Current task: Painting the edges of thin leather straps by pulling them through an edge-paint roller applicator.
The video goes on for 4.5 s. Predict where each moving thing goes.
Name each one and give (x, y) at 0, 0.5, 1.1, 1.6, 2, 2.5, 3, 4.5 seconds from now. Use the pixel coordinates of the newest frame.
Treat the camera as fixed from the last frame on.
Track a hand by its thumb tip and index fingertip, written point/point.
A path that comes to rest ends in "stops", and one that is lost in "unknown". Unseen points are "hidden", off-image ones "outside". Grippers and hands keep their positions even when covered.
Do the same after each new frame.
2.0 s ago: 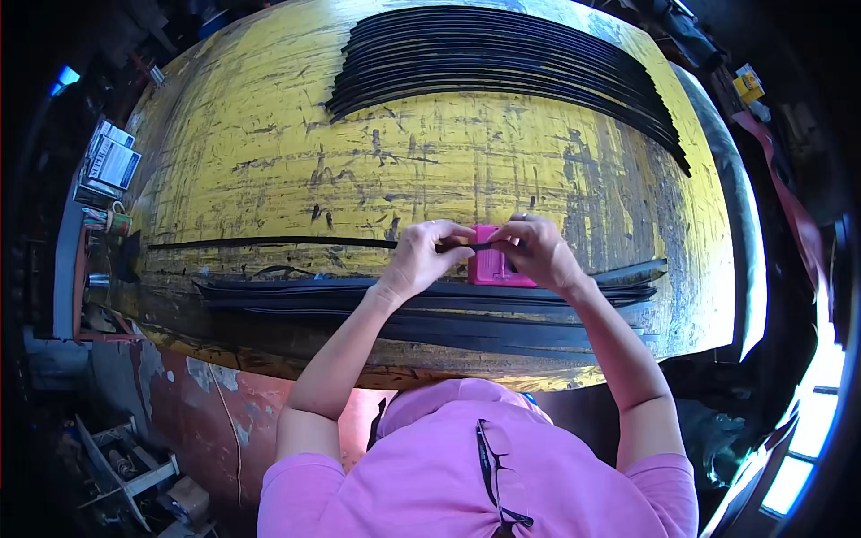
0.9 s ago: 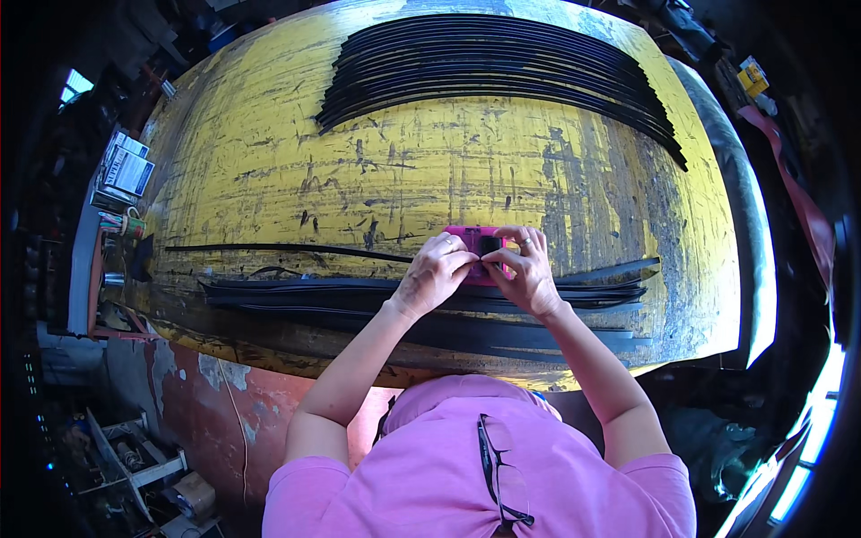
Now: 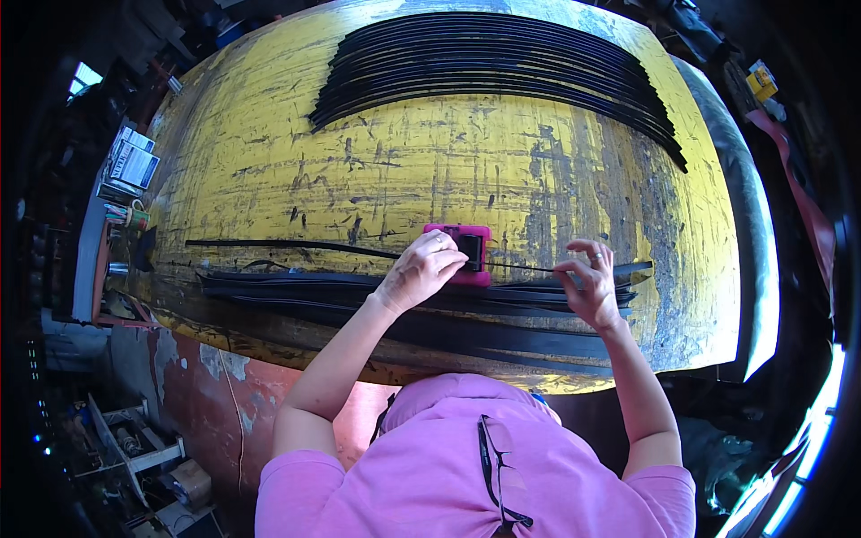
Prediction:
thin black leather strap: (366, 252) (450, 266) (547, 275) (620, 292) (652, 302) (667, 314) (658, 284) (522, 97)
left hand: (460, 264)/(461, 260) (458, 264)/(459, 260) (458, 264)/(455, 261) (455, 265)/(454, 260) (453, 263)/(451, 259) (473, 266)/(470, 261) (460, 220)/(465, 216) (306, 108)/(307, 109)
right hand: (564, 274)/(564, 271) (653, 288)/(655, 285) (726, 307)/(729, 306) (770, 326)/(771, 327) (789, 340)/(787, 340) (807, 361)/(807, 359) (813, 378)/(814, 379) (726, 149)/(723, 142)

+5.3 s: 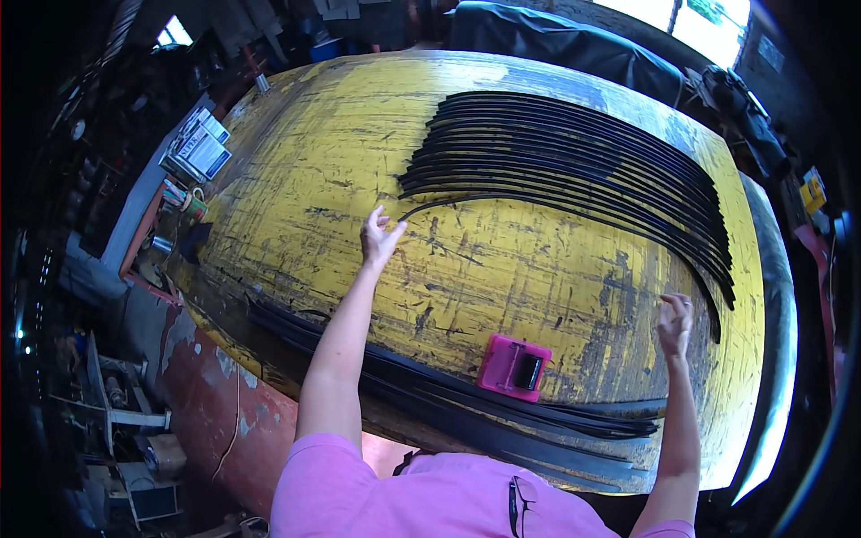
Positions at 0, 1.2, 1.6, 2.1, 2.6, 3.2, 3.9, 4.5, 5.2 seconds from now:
left hand: (402, 223)/(381, 205) (397, 209)/(378, 186) (395, 209)/(377, 186) (392, 209)/(376, 186) (395, 212)/(363, 189) unknown
right hand: (664, 307)/(666, 296) (550, 254)/(562, 230) (620, 253)/(631, 237) (707, 321)/(722, 313) (714, 342)/(730, 330) (727, 320)/(739, 306) (702, 290)/(720, 287) (714, 303)/(731, 308) (710, 300)/(727, 301)

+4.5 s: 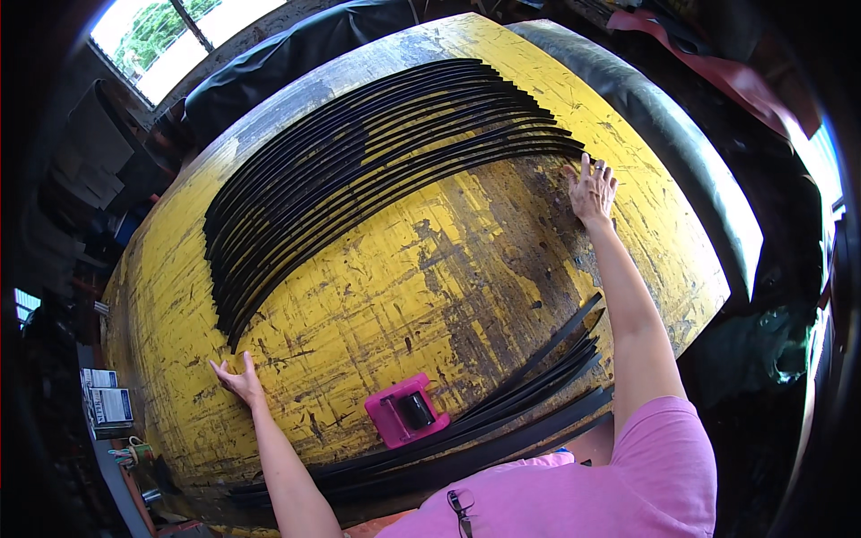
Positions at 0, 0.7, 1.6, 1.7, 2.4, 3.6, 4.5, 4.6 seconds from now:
thin black leather strap: (390, 203) (387, 204) (374, 198) stops
thin black leather strap: hidden hidden hidden hidden (426, 461) (376, 461) (245, 468) (246, 469)
right hand: (565, 168)/(588, 154) (558, 168)/(578, 152) (566, 257)/(582, 230) (570, 262)/(584, 234) (591, 353)/(593, 351) (627, 340)/(618, 331) (348, 409)/(346, 403) (347, 413)/(344, 407)

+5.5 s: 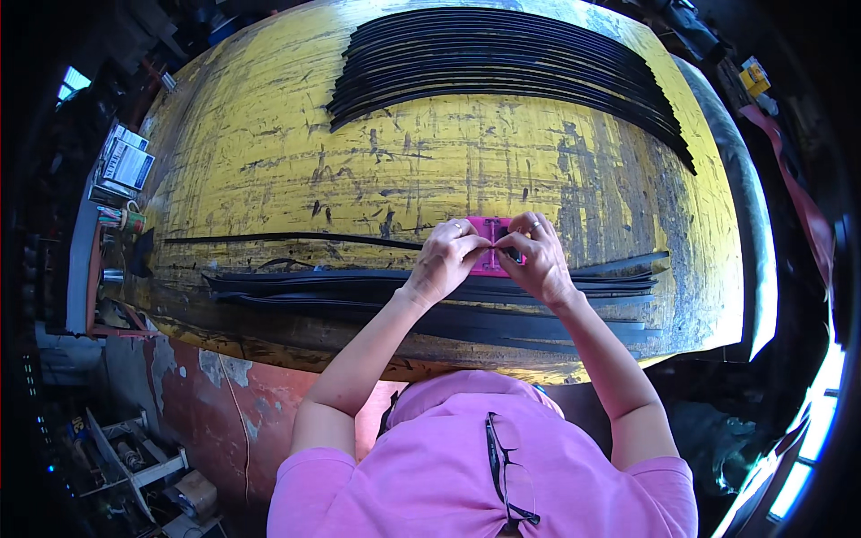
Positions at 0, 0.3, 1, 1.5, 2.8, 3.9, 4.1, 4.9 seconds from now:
thin black leather strap: (316, 235) (320, 235) (336, 234) (356, 235) (512, 250) (649, 278) (661, 282) (699, 300)
left hand: (481, 252)/(487, 244) (484, 250)/(490, 243) (494, 252)/(500, 245) (500, 252)/(505, 246) unknown
right hand: (503, 254)/(505, 247) (506, 254)/(508, 246) (517, 254)/(520, 248) (541, 253)/(544, 249) (696, 278)/(698, 277) (775, 314)/(776, 313) (785, 318)/(784, 320) unknown

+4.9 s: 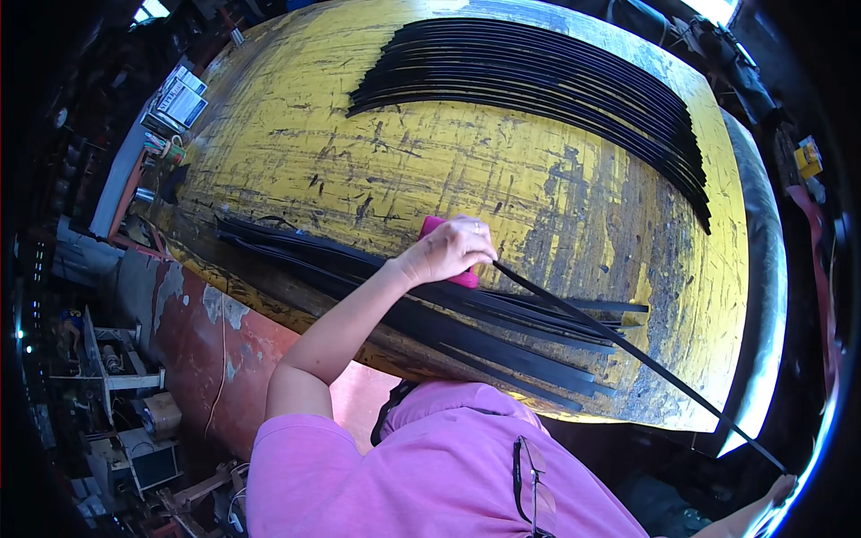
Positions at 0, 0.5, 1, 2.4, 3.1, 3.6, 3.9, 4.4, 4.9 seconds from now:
thin black leather strap: (659, 367) (583, 231) (494, 208) (552, 140) (537, 129) (538, 129) (527, 124) (528, 126) (527, 134)
left hand: (490, 261)/(490, 256) (339, 133)/(345, 130) (274, 142)/(278, 137) (339, 93)/(342, 94) (338, 140)/(342, 135) (356, 153)/(325, 125) (350, 142)/(329, 115) (351, 130)/(332, 109) (345, 130)/(331, 110)

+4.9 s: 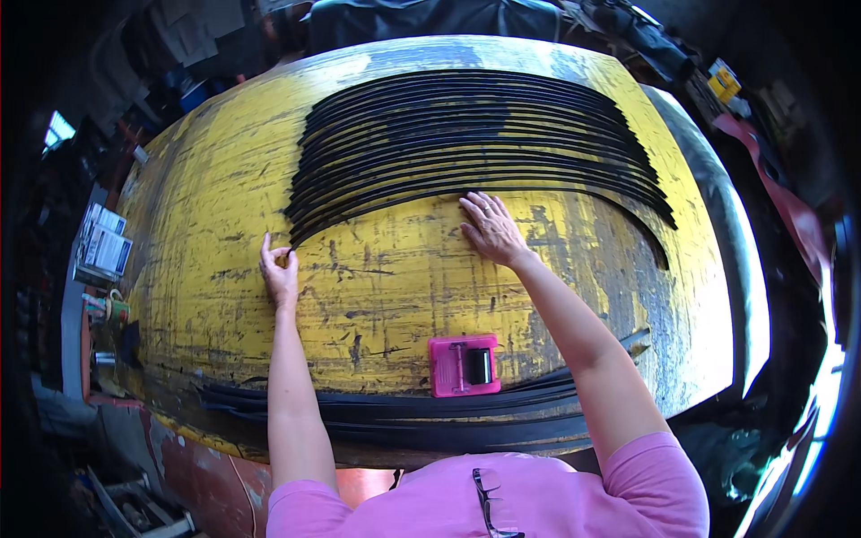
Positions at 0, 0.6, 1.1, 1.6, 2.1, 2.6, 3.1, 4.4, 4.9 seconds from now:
thin black leather strap: (474, 191) (485, 188) (496, 188) (500, 188) (500, 186) (501, 189) (489, 181) stops
thin black leather strap: hidden hidden hidden hidden hidden hidden hidden (419, 409) (283, 352)
left hand: (291, 253)/(267, 235) (288, 252)/(265, 233) (286, 253)/(263, 234) (284, 254)/(259, 235) (283, 255)/(258, 236) (282, 255)/(257, 235) (291, 253)/(258, 239) (415, 417)/(408, 414) (156, 365)/(167, 364)

